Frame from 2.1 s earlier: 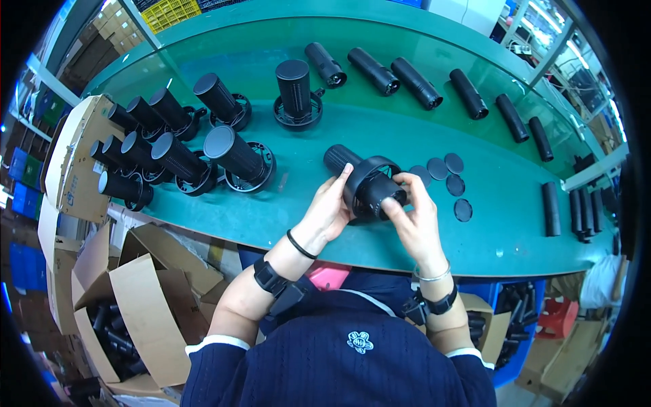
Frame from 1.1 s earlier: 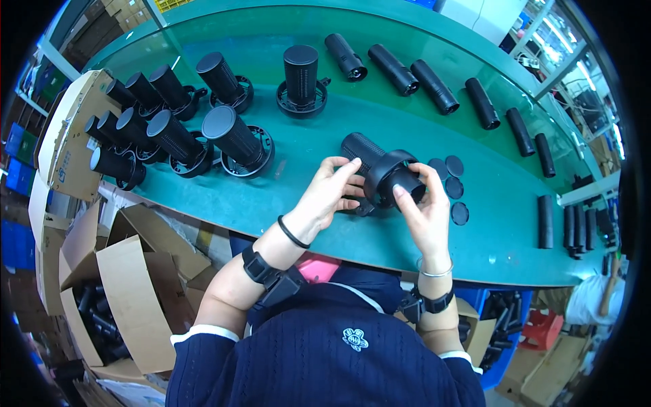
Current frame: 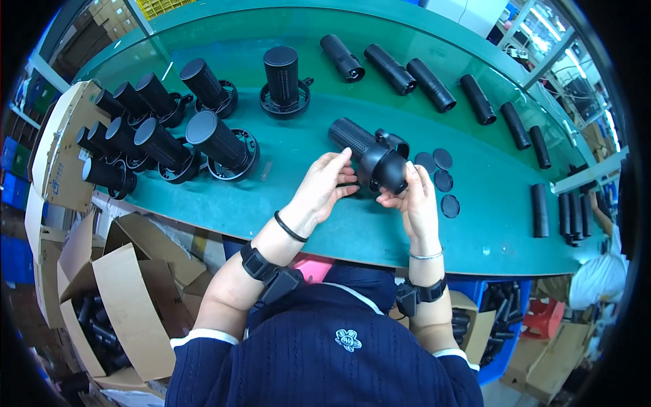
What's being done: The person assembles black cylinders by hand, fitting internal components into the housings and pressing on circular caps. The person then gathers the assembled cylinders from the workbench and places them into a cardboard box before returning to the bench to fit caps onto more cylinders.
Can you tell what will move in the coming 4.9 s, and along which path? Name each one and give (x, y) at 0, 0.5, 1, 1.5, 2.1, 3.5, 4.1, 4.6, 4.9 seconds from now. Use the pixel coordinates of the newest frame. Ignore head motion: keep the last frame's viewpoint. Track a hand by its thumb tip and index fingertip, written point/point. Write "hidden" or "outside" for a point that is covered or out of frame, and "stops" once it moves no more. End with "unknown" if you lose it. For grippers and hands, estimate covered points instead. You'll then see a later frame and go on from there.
black cylinder assembly with ring collar: (370, 156) (380, 164) (355, 84) (352, 87) (329, 82) stops
black tube housing: (539, 211) (539, 211) (539, 211) (539, 211) (535, 197) hidden hidden hidden hidden
left hand: (345, 148)/(351, 160) (387, 184)/(372, 141) (363, 100)/(345, 81) (357, 103)/(327, 71) (302, 210)/(305, 204) (286, 204)/(287, 202) (201, 228)/(201, 222) (95, 308)/(99, 309) (124, 306)/(116, 306)
right hand: (411, 163)/(396, 170) (405, 177)/(384, 170) (404, 184)/(394, 187) (469, 203)/(467, 201) (531, 210)/(546, 198) (398, 79)/(375, 53) (372, 92)/(382, 72) unknown

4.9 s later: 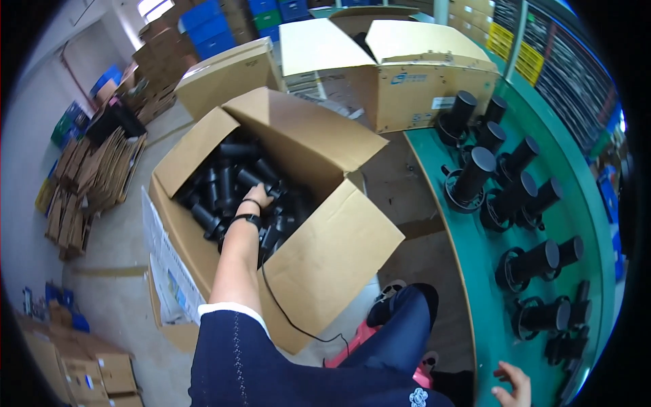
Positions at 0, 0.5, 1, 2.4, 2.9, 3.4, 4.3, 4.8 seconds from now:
black cylinder assembly with ring collar: (258, 185) (291, 169) (487, 374) (526, 391) (528, 390) stops
left hand: (273, 200)/(264, 186) (282, 180)/(281, 173) (451, 399)/(465, 390) (516, 397)/(514, 395) (533, 383)/(522, 391) (532, 384)/(523, 390) (520, 391)/(535, 389) (518, 388)/(528, 388)
right hand: (497, 388)/(501, 365) (488, 390)/(499, 363) outside/(482, 400) outside/(527, 404) outside/(531, 397) (510, 406)/(528, 396) (517, 400)/(533, 390) (512, 403)/(530, 393)

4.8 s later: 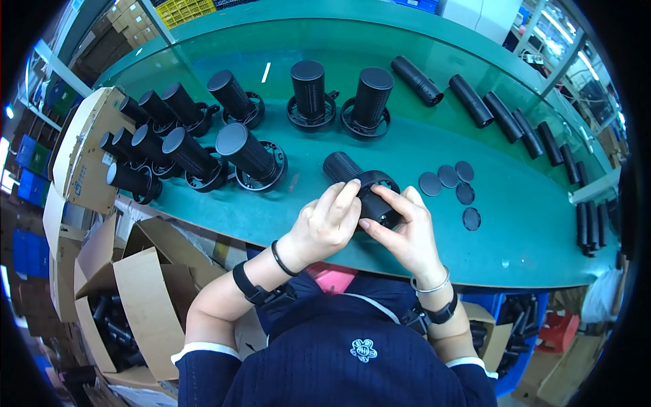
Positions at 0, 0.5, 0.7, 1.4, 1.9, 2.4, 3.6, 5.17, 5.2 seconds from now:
left hand: (347, 209)/(354, 197) (349, 211)/(355, 195) (349, 209)/(357, 194) (354, 215)/(341, 190) (357, 224)/(347, 205) (358, 209)/(351, 192) (348, 173)/(370, 188) (372, 184)/(359, 179) (366, 182)/(351, 179)
right hand: (364, 226)/(379, 190) (365, 224)/(379, 189) (366, 227)/(379, 188) (370, 236)/(393, 195) (375, 231)/(390, 194) (376, 223)/(379, 184) (377, 228)/(391, 185) (392, 232)/(410, 196) (394, 229)/(411, 194)

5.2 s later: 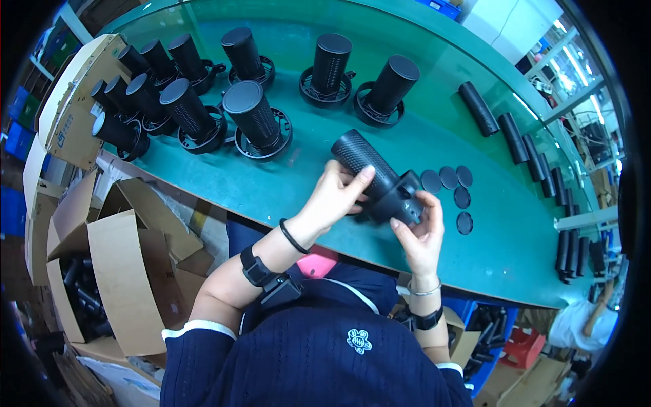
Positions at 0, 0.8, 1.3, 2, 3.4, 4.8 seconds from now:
black cylinder assembly with ring collar: (378, 179) (381, 178) (381, 172) (392, 164) (386, 159) (300, 114)
left hand: (374, 172)/(355, 165) (405, 143)/(402, 161) (406, 130)/(397, 155) (388, 122)/(379, 141) (373, 148)/(380, 161) (322, 125)/(289, 93)
right hand: (393, 224)/(415, 192) (400, 208)/(406, 173) (404, 205)/(387, 185) (408, 178)/(408, 155) (424, 156)/(409, 156) (394, 189)/(385, 186)

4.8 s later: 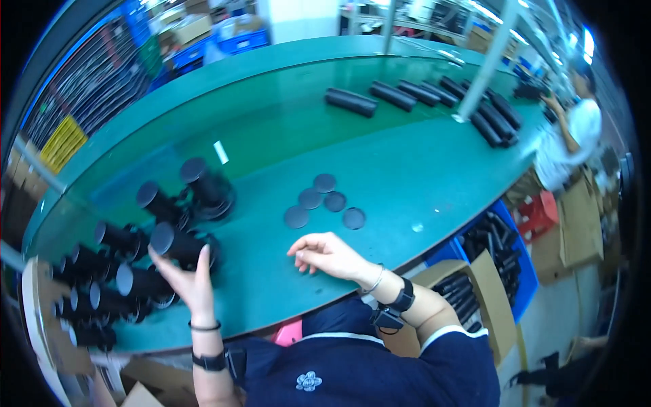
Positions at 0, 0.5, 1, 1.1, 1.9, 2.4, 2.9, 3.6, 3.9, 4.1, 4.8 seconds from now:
black tube housing: hidden (479, 362) (479, 362) (479, 362) (479, 362) (479, 362) (479, 362) (478, 358) (481, 364) (481, 349) (456, 286)
left hand: (202, 248)/(159, 244) (285, 296)/(289, 292) (345, 344)/(354, 334) (369, 342)/(378, 335) (455, 306)/(454, 309) (445, 307)/(443, 310) (480, 337)/(478, 340) (481, 361)/(472, 359) (486, 366)/(478, 363) (484, 354)/(479, 351) (459, 289)/(455, 277)
right hand: (301, 253)/(292, 255) (396, 234)/(397, 238) (416, 300)/(415, 295) (417, 333)/(418, 328) (428, 350)/(425, 350) (429, 350)/(427, 349) (442, 374)/(448, 368) (472, 368)/(475, 374) (468, 373)/(478, 373) (468, 371)/(479, 372) (462, 325)/(475, 325)

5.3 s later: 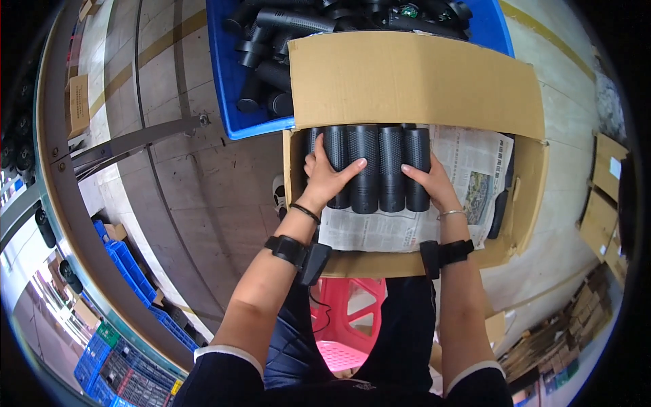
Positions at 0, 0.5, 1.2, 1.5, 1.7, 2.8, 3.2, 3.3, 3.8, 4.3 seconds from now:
bunch of black tube housings: (374, 169) (377, 171) (385, 191) (416, 265) (422, 350) (139, 370) (138, 366) (140, 364) (134, 359) (131, 373)
black tube housing: hidden hidden hidden hidden hidden hidden hidden hidden (172, 370) (163, 387)
left hand: (354, 168)/(316, 136) (347, 165)/(342, 152) (362, 185)/(371, 176) (390, 280)/(404, 245) (389, 372)/(413, 321) (152, 366)/(154, 350) (156, 366)/(160, 349) (157, 365)/(161, 348) (159, 364)/(165, 347) (165, 387)/(155, 367)
right hand: (403, 170)/(411, 145) (423, 178)/(412, 161) (422, 203)/(404, 177) (450, 290)/(436, 245) (467, 359)/(455, 304) (123, 359)/(133, 332) (119, 345)/(117, 313) (120, 342)/(117, 310) (110, 318)/(92, 281) (102, 304)/(80, 282)

